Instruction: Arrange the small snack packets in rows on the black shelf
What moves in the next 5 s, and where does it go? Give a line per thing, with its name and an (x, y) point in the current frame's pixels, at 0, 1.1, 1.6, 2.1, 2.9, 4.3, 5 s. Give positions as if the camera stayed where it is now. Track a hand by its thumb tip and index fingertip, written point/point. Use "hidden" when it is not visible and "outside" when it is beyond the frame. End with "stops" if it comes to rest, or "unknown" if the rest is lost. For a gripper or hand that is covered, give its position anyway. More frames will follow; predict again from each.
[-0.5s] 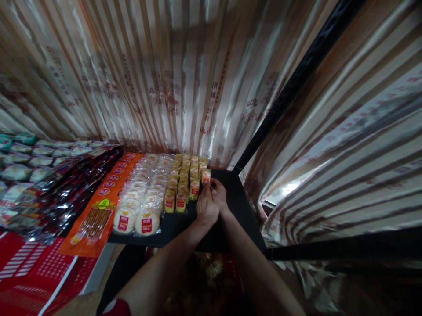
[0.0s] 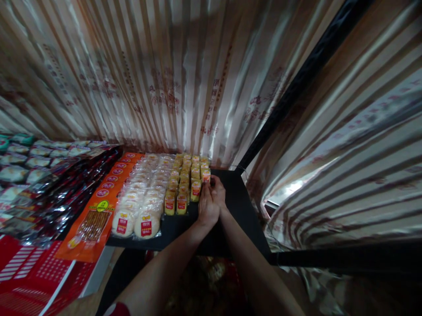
small yellow snack packet with red label: hidden hidden hidden (158, 259) (211, 222) (205, 184) (204, 182)
left hand: (213, 192)/(208, 183) (205, 256)/(206, 235) unknown
right hand: (207, 183)/(208, 178) (208, 224)/(205, 214) (156, 274)/(148, 272) (165, 277)/(157, 267) (215, 242)/(217, 230) (208, 188)/(208, 184) (212, 229)/(209, 219)

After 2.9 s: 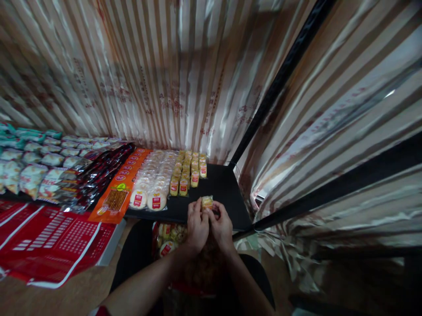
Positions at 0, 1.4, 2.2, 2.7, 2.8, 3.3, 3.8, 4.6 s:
small yellow snack packet with red label: (207, 203) (203, 177) stops
small yellow snack packet with red label: hidden hidden hidden hidden hidden (190, 247) (198, 241) (211, 203)
left hand: (203, 210)/(202, 199) (206, 185)/(205, 178) (198, 220)/(205, 215) (173, 263)/(178, 256) (172, 265)/(178, 258) (181, 254)/(186, 239) unknown
right hand: (209, 209)/(211, 204) (205, 177)/(205, 174) (207, 203)/(205, 198) (184, 261)/(183, 255) (184, 267)/(184, 260) (192, 255)/(193, 241) (207, 243)/(204, 239) (211, 206)/(212, 200)

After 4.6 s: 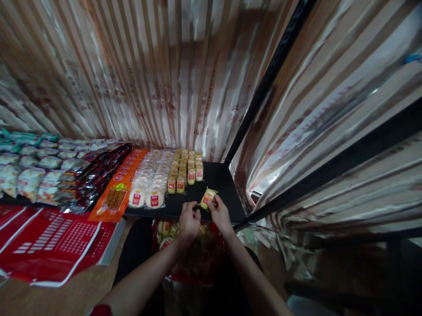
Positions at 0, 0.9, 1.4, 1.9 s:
small yellow snack packet with red label: (208, 198) (201, 177) stops
left hand: (197, 211)/(197, 204) (199, 194)/(202, 181) stops
right hand: (208, 201)/(208, 196) (203, 179)/(204, 175) (202, 180)/(203, 175) (204, 180)/(207, 176)

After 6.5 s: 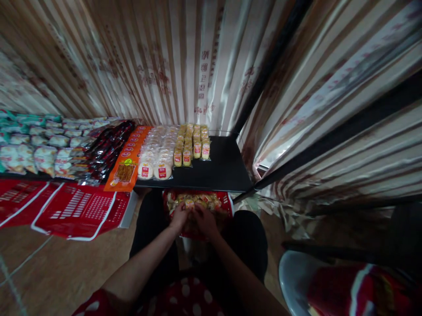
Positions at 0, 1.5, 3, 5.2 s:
small yellow snack packet with red label: (189, 205) (201, 159) (198, 154) (197, 155)
left hand: (191, 208)/(191, 205) (201, 172)/(202, 164) (200, 169)/(202, 161) (192, 207)/(192, 202)
right hand: (195, 210)/(193, 205) (203, 162)/(206, 160) (204, 162)/(201, 154) (201, 210)/(199, 202)

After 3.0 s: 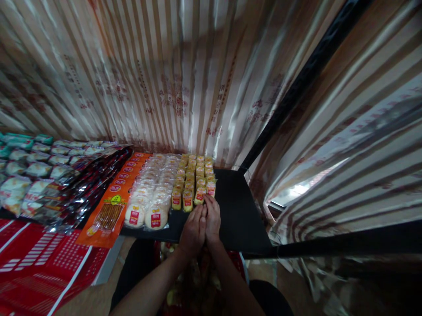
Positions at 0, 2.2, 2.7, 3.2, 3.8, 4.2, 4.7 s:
small yellow snack packet with red label: hidden hidden (204, 290) (217, 270) (214, 207) (212, 201) (213, 197)
left hand: (202, 219)/(205, 206) (190, 272)/(189, 262) (193, 310)/(199, 287) (209, 280)/(207, 268) (209, 228)/(210, 219) (206, 221)/(206, 210) (206, 220)/(206, 205)
right hand: (207, 207)/(203, 196) (202, 279)/(200, 263) (208, 288)/(213, 268) (217, 271)/(216, 254) (214, 210)/(216, 202) (213, 204)/(214, 195) (214, 199)/(215, 192)

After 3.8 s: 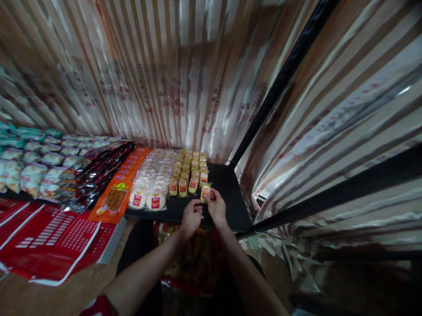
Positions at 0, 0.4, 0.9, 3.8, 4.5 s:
small yellow snack packet with red label: (206, 192) (204, 188) (205, 185) (202, 185) (201, 186)
left hand: (201, 210)/(202, 202) (199, 204)/(199, 195) (199, 203)/(199, 192) (201, 203)/(204, 188) (202, 224)/(208, 226)
right hand: (206, 195)/(208, 189) (205, 190)/(207, 184) (206, 187)/(208, 182) (211, 159)/(204, 158) unknown

